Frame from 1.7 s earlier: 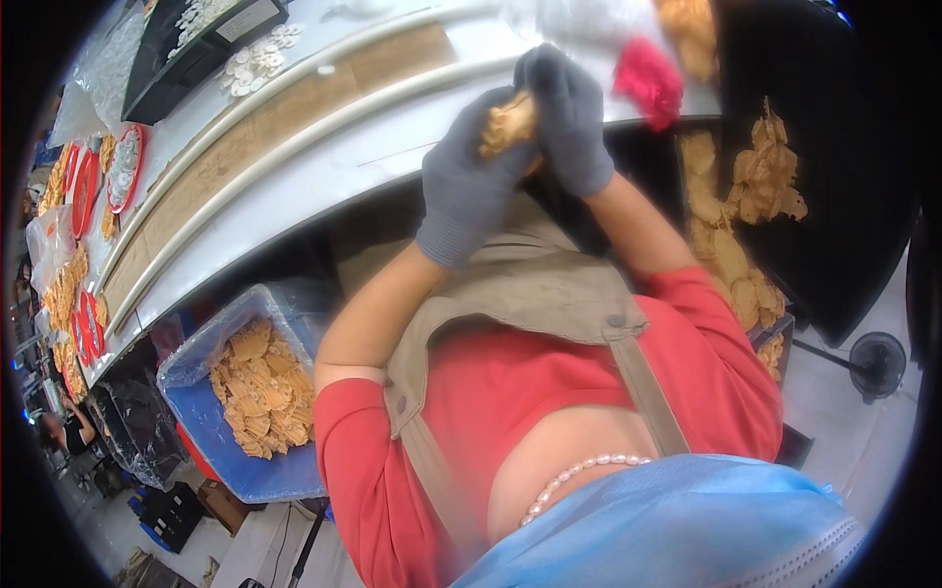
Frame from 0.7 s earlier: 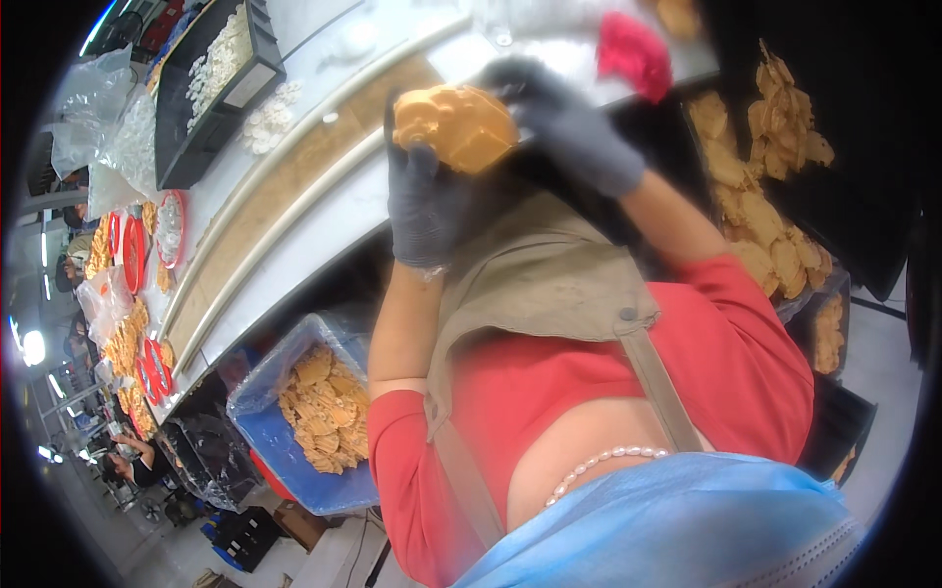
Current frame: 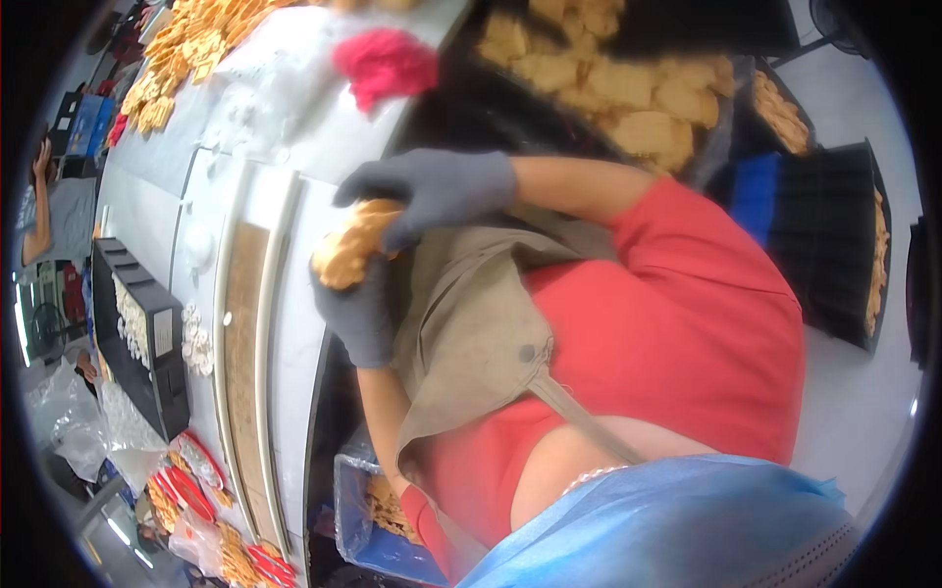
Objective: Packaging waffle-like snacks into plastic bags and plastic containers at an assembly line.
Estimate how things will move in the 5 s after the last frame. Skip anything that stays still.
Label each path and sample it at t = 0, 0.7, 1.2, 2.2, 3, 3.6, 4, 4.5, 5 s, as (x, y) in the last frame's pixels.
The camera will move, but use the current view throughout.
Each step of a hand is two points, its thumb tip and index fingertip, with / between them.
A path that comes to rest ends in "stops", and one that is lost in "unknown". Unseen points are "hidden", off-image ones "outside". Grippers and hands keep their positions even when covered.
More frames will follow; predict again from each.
large heap of orange waffle-like pieces: (191, 47) (191, 47) (191, 47) (191, 47) outside outside outside outside (183, 11)
left hand: (371, 251)/(333, 231) (360, 240)/(345, 217) (345, 253)/(331, 237) (359, 70)/(343, 46) outside outside outside (236, 29)/(207, 13) (258, 25)/(219, 26)
right hand: (387, 236)/(352, 202) (582, 72)/(591, 42) (590, 13)/outside (395, 17)/outside (318, 1)/outside outside outside outside outside

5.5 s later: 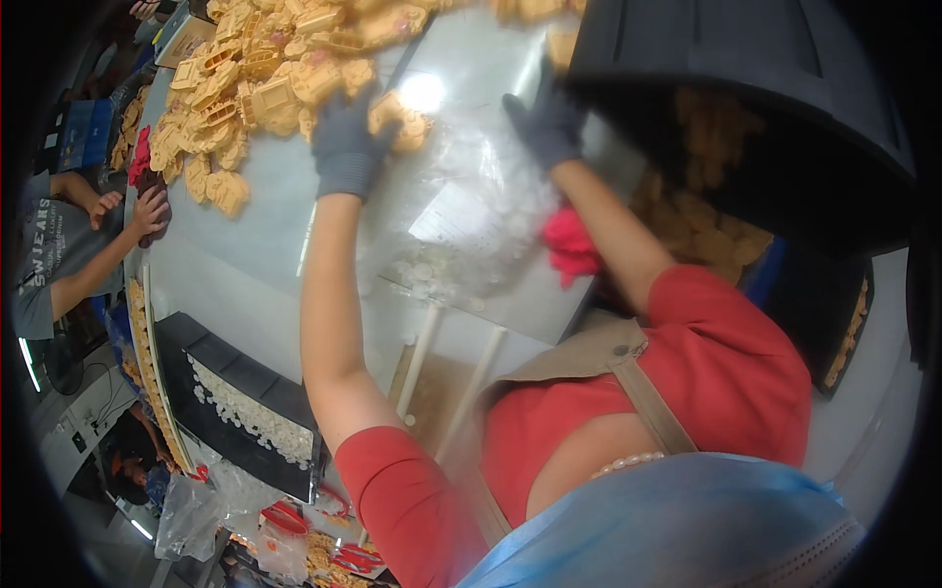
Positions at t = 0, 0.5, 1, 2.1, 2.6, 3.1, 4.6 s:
large black plastic bin: (743, 110) (743, 110) (743, 110) (729, 142) (771, 166) (695, 91) outside
large heap of orange waffle-like pieces: (272, 73) (286, 53) (362, 8) (251, 146) stops
small batch of orange waffle-like pieces: (715, 135) (715, 135) (715, 135) (740, 136) (762, 155) (656, 81) (704, 221)
orange waffle-like piece: (400, 121) (389, 95) (398, 95) (427, 92) (427, 92) hidden hidden
orange waffle-like piece: (562, 47) (491, 21) (511, 12) hidden hidden hidden hidden
left hand: (392, 121)/(362, 89) (399, 95)/(374, 79) (392, 113)/(369, 86) (653, 138)/(643, 100) (728, 60)/(710, 39) outside outside
right hand: (505, 91)/(537, 55) (480, 50)/(478, 22) (491, 118)/(495, 75) (878, 168)/(889, 169) unknown

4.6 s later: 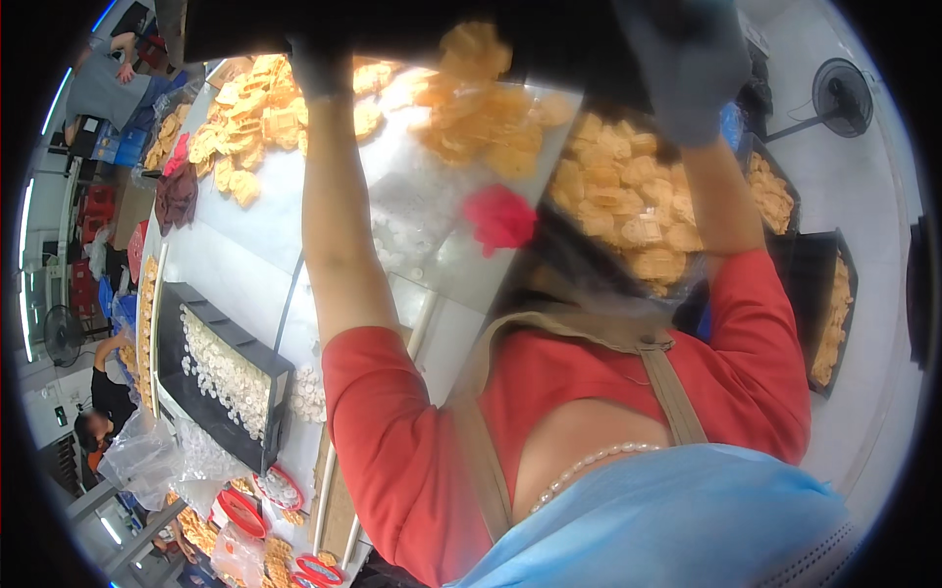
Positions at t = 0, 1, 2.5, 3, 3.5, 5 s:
large black plastic bin: (442, 29) outside (735, 192) (795, 280) (808, 341) (828, 350)
small batch of orange waffle-like pieces: (474, 110) (518, 123) (536, 150) (514, 133) stops
crate-load of orange waffle-like pieces: (626, 198) (626, 198) (626, 198) (626, 198) (626, 198) (660, 239)
left hand: (348, 23)/(318, 18) outside (585, 131)/(576, 96) (726, 336)/(729, 331) (670, 305)/(672, 286) (625, 241)/(618, 202)
right hand: outside/(672, 11) (685, 59)/(724, 44) (889, 298)/(891, 289) unknown

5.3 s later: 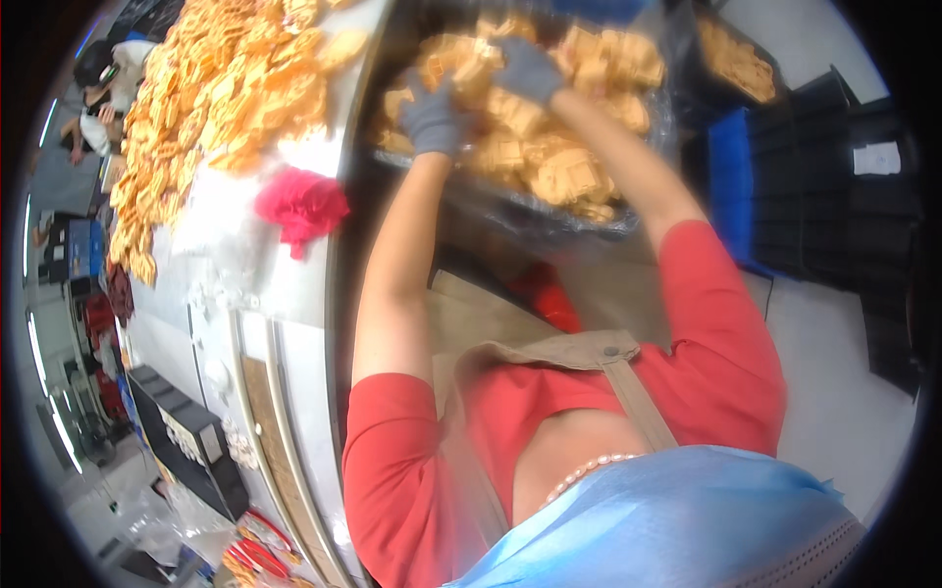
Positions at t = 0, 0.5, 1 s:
crate-load of orange waffle-like pieces: (523, 115) (505, 101) (504, 103)
left hand: (475, 109)/(445, 74) (464, 88)/(447, 68) (413, 42)/(400, 43)
right hand: (488, 75)/(492, 41) (623, 30)/(644, 15) (481, 23)/outside

